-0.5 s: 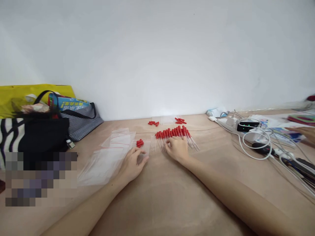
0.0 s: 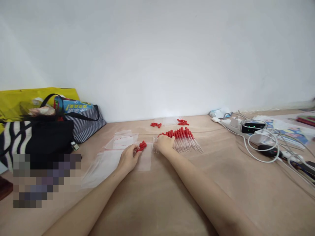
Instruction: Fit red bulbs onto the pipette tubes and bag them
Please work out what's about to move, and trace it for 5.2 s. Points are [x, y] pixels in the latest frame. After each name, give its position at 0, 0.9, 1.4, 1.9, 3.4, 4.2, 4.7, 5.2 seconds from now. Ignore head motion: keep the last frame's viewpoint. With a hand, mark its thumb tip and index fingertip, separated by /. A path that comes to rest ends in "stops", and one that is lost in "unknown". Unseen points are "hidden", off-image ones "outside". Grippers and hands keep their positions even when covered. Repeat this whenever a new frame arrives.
red rubber bulb: [138, 149] [159, 164] [159, 165] [158, 171] [160, 175] [176, 134] hidden hidden
clear pipette tube: [156, 148] [173, 161] [171, 167] [169, 169] [169, 175] [179, 142] hidden hidden
left hand: [140, 152]/[140, 150] [161, 166]/[163, 165] [162, 167]/[165, 167] [163, 170]/[165, 175] [165, 175]/[166, 180] [150, 161]/[150, 157] [151, 161]/[152, 162] [153, 164]/[153, 162]
right hand: [158, 143]/[159, 143] [178, 165]/[178, 166] [175, 169]/[173, 171] [175, 169]/[172, 170] [171, 173]/[170, 178] [180, 141]/[178, 138] [167, 141]/[168, 142] [158, 143]/[159, 144]

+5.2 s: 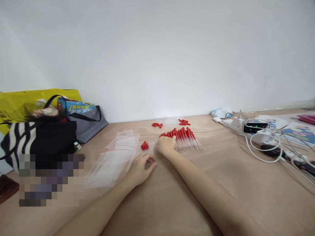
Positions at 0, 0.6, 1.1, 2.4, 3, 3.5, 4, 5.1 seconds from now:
red rubber bulb: [144, 145] [143, 144] [147, 140] [163, 165] [162, 173] [162, 172] [168, 141] hidden
clear pipette tube: [157, 147] [178, 153] [182, 154] [173, 165] [173, 172] [171, 171] [174, 148] hidden
left hand: [155, 164]/[155, 162] [145, 146]/[144, 143] [152, 141]/[152, 141] [163, 166]/[167, 169] [166, 173]/[166, 177] [166, 172]/[167, 175] [148, 158]/[147, 157] [147, 159]/[145, 156]
right hand: [160, 143]/[161, 144] [181, 156]/[183, 160] [186, 159]/[186, 162] [179, 167]/[176, 168] [178, 172]/[176, 174] [174, 172]/[171, 175] [176, 153]/[173, 150] [159, 144]/[161, 145]

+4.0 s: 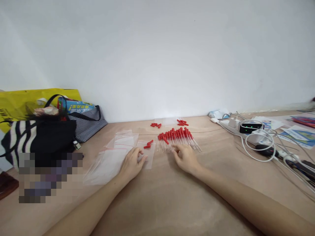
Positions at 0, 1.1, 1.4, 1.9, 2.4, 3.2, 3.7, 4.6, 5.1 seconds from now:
red rubber bulb: [147, 147] [147, 147] [147, 147] [147, 146] [155, 159] [161, 164] [159, 170] [159, 167] [169, 139]
clear pipette tube: [157, 146] [155, 147] [157, 146] [176, 154] [177, 155] [171, 164] [169, 170] [168, 167] [175, 147]
left hand: [146, 157]/[144, 156] [145, 158]/[143, 155] [144, 157]/[143, 154] [146, 148]/[145, 146] [157, 162]/[155, 161] [162, 168]/[166, 163] [163, 171]/[165, 173] [164, 170]/[166, 171] [150, 158]/[149, 160]
right hand: [173, 153]/[171, 149] [157, 143]/[159, 145] [157, 142]/[161, 144] [181, 159]/[182, 162] [181, 160]/[179, 162] [175, 168]/[174, 169] [174, 170]/[174, 174] [170, 170]/[169, 172] [178, 150]/[175, 148]

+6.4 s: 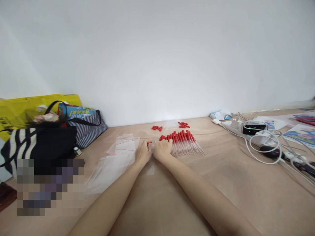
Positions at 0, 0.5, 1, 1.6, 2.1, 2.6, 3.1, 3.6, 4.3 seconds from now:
red rubber bulb: [149, 144] [156, 165] [160, 166] [161, 170] [160, 175] [160, 178] [161, 176] [180, 150] [198, 135]
clear pipette tube: [154, 151] [178, 156] [170, 166] [170, 170] [170, 174] [171, 175] [170, 174] [191, 154] [199, 148]
left hand: [149, 143]/[150, 144] [157, 167]/[159, 168] [159, 167]/[163, 166] [161, 170]/[164, 174] [163, 175]/[165, 178] [165, 177]/[166, 180] [166, 175]/[167, 178] [151, 171]/[150, 159] [155, 163]/[145, 153]
right hand: [158, 146]/[159, 147] [185, 162]/[177, 158] [180, 167]/[174, 167] [178, 171]/[173, 171] [177, 173]/[175, 175] [176, 174]/[177, 179] [174, 174]/[174, 179] [193, 154]/[190, 157] [196, 147]/[194, 147]

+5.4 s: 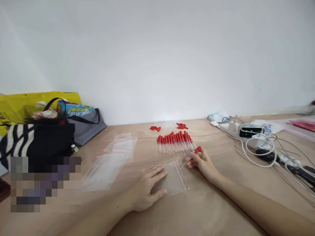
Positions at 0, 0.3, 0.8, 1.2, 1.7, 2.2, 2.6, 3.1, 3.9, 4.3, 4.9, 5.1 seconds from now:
red rubber bulb: [197, 151] [196, 154] [191, 165] [184, 168] [174, 175] [179, 170] [176, 178] [176, 175] stops
clear pipette tube: [187, 161] [184, 164] [177, 171] [171, 175] [162, 180] [167, 175] [164, 181] [164, 177] stops
clear zip bag: [170, 179] [169, 178] [169, 177] [168, 177] [166, 177] [168, 171] [168, 175] stops
pipette with red bulb: hidden hidden hidden hidden hidden hidden [191, 143] [191, 141] [196, 156] [194, 156] [180, 165] [173, 172]
left hand: [166, 192]/[169, 174] [165, 191]/[167, 167] [164, 189]/[167, 175] [162, 189]/[167, 173] [163, 186]/[169, 174] [155, 180]/[160, 172] [158, 184]/[164, 171] [158, 188]/[163, 172] [158, 187]/[163, 174] [159, 186]/[163, 174] [158, 186]/[163, 167] [158, 186]/[162, 167]
right hand: [190, 152]/[196, 153] [189, 155]/[192, 157] [187, 170]/[188, 166] [185, 172]/[186, 168] [177, 176]/[180, 169] [183, 172]/[185, 166] [181, 176]/[181, 174] [186, 133]/[185, 132] [200, 142]/[202, 145] [200, 145]/[202, 148] [188, 161]/[190, 158] [181, 168]/[184, 169]

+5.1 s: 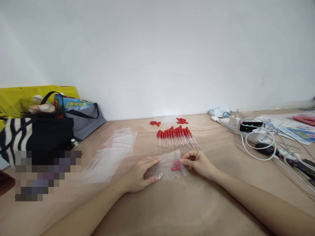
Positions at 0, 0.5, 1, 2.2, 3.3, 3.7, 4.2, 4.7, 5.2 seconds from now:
pipette with red bulb: hidden [190, 137] [189, 135] [191, 149] [167, 161] stops
pipette with red bulb: hidden hidden hidden [191, 137] [193, 137] [191, 136] [196, 143] [190, 150] [176, 156]
right hand: [180, 161]/[182, 162] [179, 165]/[177, 158] [183, 129]/[183, 129] [196, 139]/[199, 142] [190, 133]/[189, 131] [186, 128]/[187, 129] [202, 132]/[202, 134] [196, 141]/[197, 144] [181, 157]/[181, 154]

